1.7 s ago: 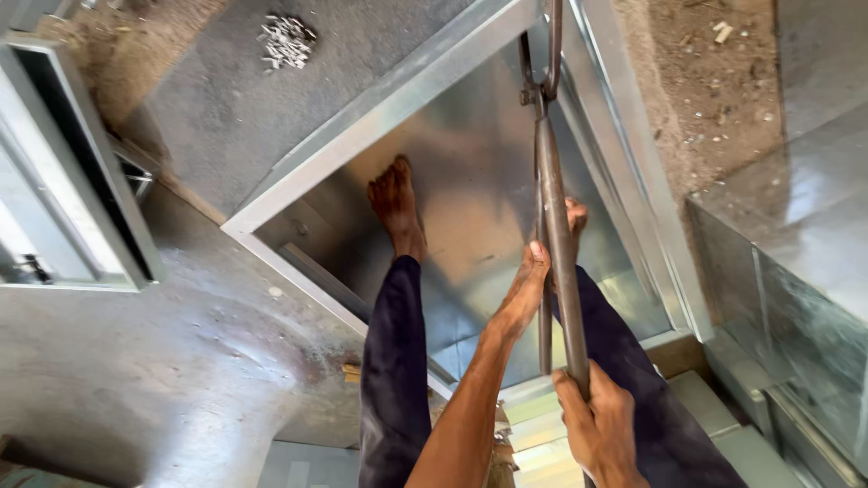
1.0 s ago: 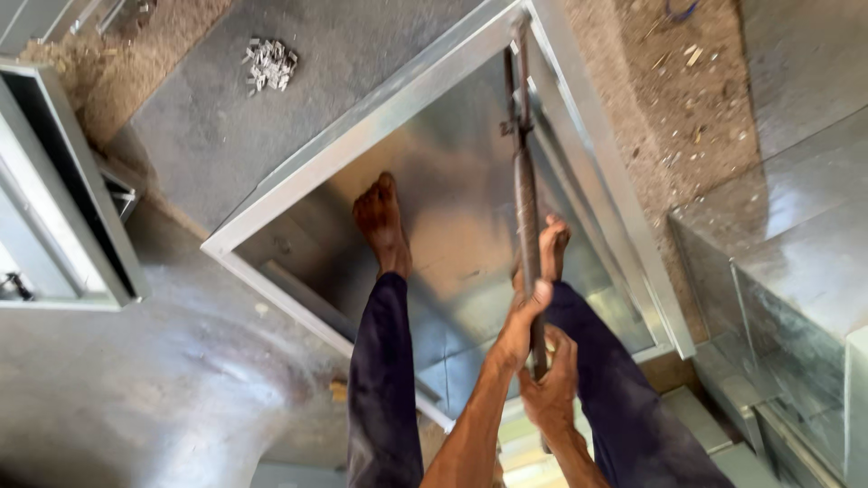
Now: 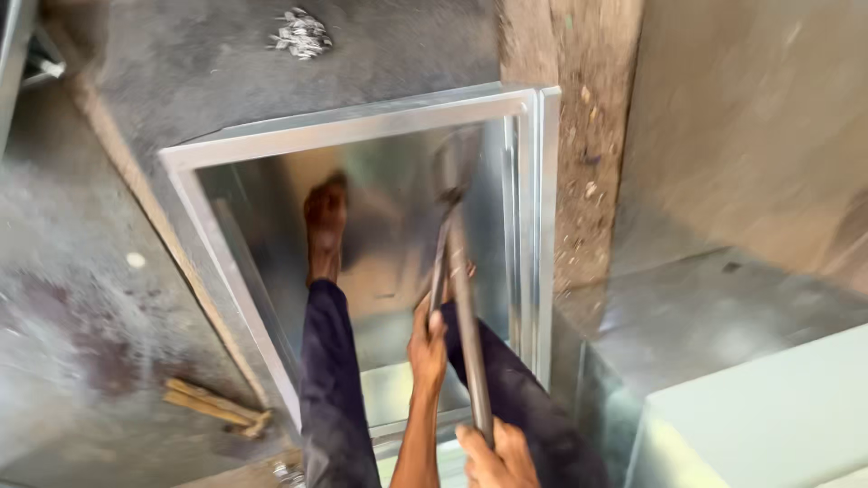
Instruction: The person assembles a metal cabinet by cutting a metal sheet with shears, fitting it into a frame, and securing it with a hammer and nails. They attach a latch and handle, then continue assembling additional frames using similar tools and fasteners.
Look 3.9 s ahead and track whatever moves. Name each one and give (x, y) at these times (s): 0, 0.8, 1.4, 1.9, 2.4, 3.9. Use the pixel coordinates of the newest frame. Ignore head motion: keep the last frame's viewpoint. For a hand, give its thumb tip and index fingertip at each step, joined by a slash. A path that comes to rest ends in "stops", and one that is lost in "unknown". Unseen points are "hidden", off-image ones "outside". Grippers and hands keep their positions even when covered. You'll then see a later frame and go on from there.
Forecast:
long-handled steel punch pliers: (456, 271) (305, 275) (337, 250) (327, 255) (390, 315) (322, 338)
left hand: (435, 310)/(431, 299) (351, 298)/(390, 276) (400, 267)/(403, 273) (379, 277)/(389, 269) (417, 277)/(429, 264) (346, 336)/(313, 287)
right hand: (467, 432)/(467, 436) (401, 368)/(413, 369) (439, 336)/(440, 316) (444, 343)/(445, 327) unknown

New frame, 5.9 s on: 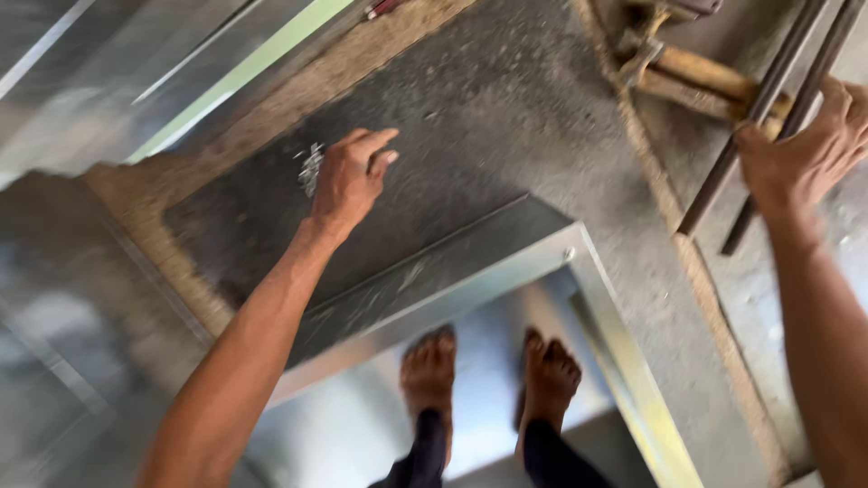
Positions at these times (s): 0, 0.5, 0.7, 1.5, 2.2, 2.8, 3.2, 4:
dark steel block with holes: (685, 7) (685, 7) (685, 7) (685, 7) (685, 7) (685, 7) (685, 7) (575, 365)
small silver rivet: hidden hidden hidden (543, 346) (568, 240) hidden hidden hidden
left hand: (394, 153)/(394, 126) (474, 140)/(474, 135) (519, 280)/(501, 261) (529, 344)/(534, 341) (551, 245)/(569, 229) (572, 250)/(578, 241) (556, 260)/(585, 248) (538, 222)/(578, 221)

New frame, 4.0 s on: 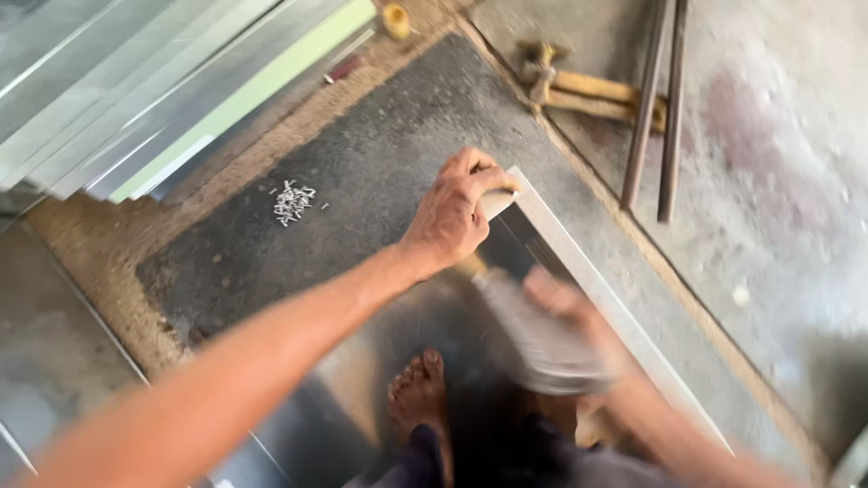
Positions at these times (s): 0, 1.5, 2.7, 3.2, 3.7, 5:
small wooden-handled hammer: (586, 106) (573, 94) (714, 114) (606, 212) outside (460, 133)
dark steel block with holes: (549, 339) (512, 246) (507, 227) (508, 223) (506, 224) (478, 287)
left hand: (480, 197)/(510, 187) (508, 228)/(506, 221) (509, 208)/(493, 198) (508, 196)/(496, 188) (507, 205)/(493, 193) (505, 309)/(448, 261)
right hand: (530, 285)/(535, 298) (561, 101)/(564, 82) (690, 276)/(693, 292) (680, 277)/(700, 292) (691, 258)/(708, 282) (524, 138)/(503, 123)

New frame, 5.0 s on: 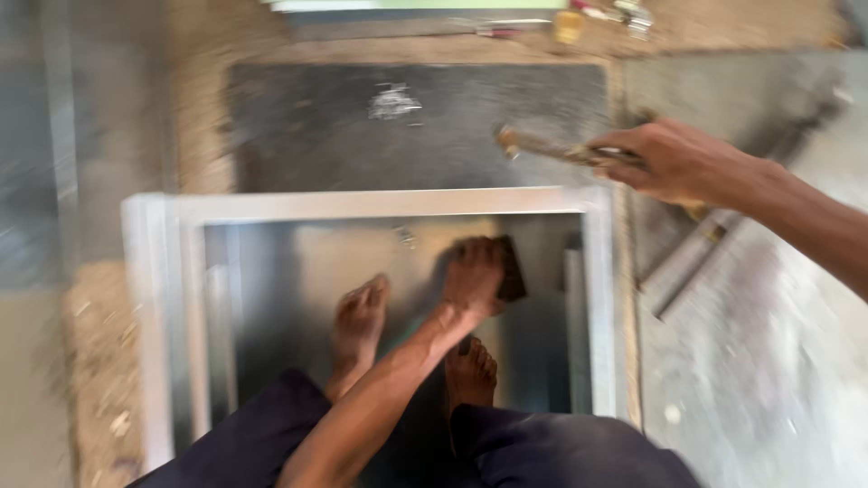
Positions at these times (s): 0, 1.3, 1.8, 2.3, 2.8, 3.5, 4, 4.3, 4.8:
small wooden-handled hammer: (570, 152) (505, 167) (505, 167) (505, 167) (505, 167) (505, 167) (508, 153) (375, 129) (367, 126)
dark steel block with holes: (505, 268) (468, 270) (468, 270) (471, 272) (234, 255) (253, 249) (272, 254) (271, 253) hidden
left hand: (510, 299)/(493, 237) (240, 264)/(186, 208) (251, 277)/(198, 215) (267, 267)/(203, 205) (238, 284)/(197, 222) (250, 272)/(256, 246) (256, 257)/(262, 225) (255, 251)/(252, 229) (254, 248)/(258, 242)
right hand: (616, 185)/(605, 166) (243, 226)/(228, 226) (356, 293)/(352, 242) (493, 308)/(481, 234) (261, 230)/(240, 228) (251, 267)/(244, 250) (502, 171)/(516, 154) (428, 197)/(444, 189) (412, 218)/(433, 228)

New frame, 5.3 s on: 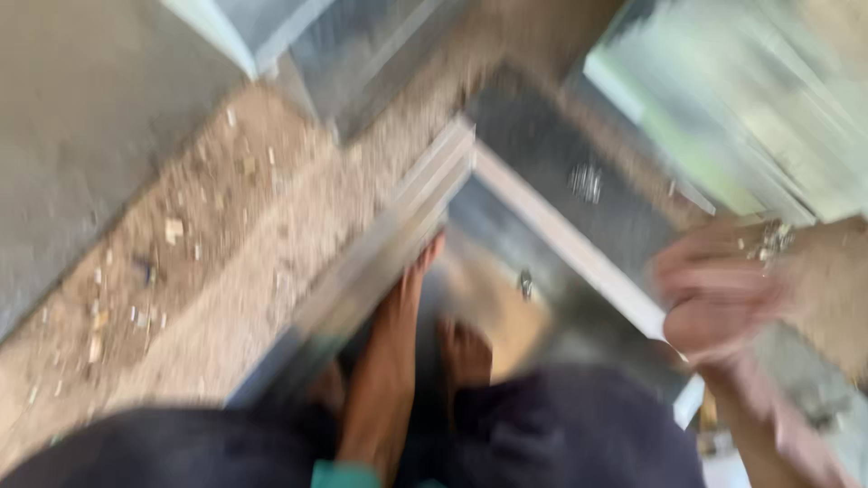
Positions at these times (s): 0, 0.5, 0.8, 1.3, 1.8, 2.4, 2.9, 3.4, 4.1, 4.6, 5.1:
small wooden-handled hammer: (575, 203) (544, 203) (555, 193) (601, 131) (556, 160) (441, 176) (176, 361) hidden hidden (176, 360) (176, 360)
dark steel block with holes: hidden hidden hidden (453, 211) (433, 266) (397, 283) stops
left hand: (401, 194)/(412, 184) (400, 195)/(409, 173) (400, 199)/(407, 171) (425, 224)/(424, 190) (430, 260)/(414, 241) outside outside outside outside outside outside
right hand: (599, 265)/(599, 285) (575, 263)/(584, 283) (563, 255)/(575, 277) (616, 223)/(617, 191) (575, 214)/(577, 179) (484, 200)/(465, 169) (208, 335)/(200, 337) outside outside outside (163, 455)/(159, 464)

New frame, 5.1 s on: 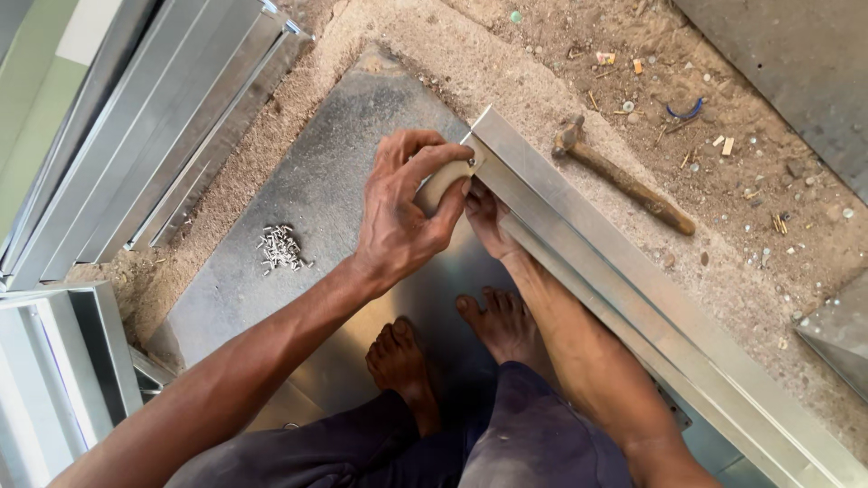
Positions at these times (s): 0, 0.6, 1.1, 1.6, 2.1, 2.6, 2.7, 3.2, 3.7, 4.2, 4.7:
small wooden-handled hammer: (624, 180) (624, 180) (624, 180) (624, 180) (624, 180) (624, 180) (624, 180) (623, 183) (707, 122) (560, 227) outside
dark steel block with holes: (670, 404) (645, 418) (528, 273) (483, 197) (487, 190) (482, 195) (484, 189) (485, 180) hidden hidden hidden
left hand: (461, 191)/(462, 159) (428, 184)/(439, 171) (441, 177)/(469, 149) (441, 183)/(469, 144) (453, 192)/(468, 145) (499, 196)/(493, 170) (507, 165)/(500, 142) (512, 134)/(513, 116) (519, 126)/(529, 112) (522, 119)/(540, 112) (513, 110)/(540, 110)
right hand: (497, 158)/(482, 150) (613, 405)/(692, 412) (550, 251)/(529, 261) (514, 167)/(509, 178) (514, 163)/(507, 176) (543, 170)/(528, 184) (548, 170)/(529, 182) (638, 175)/(667, 158) (706, 247)/(685, 227) (617, 313)/(628, 329) (601, 315)/(600, 329)

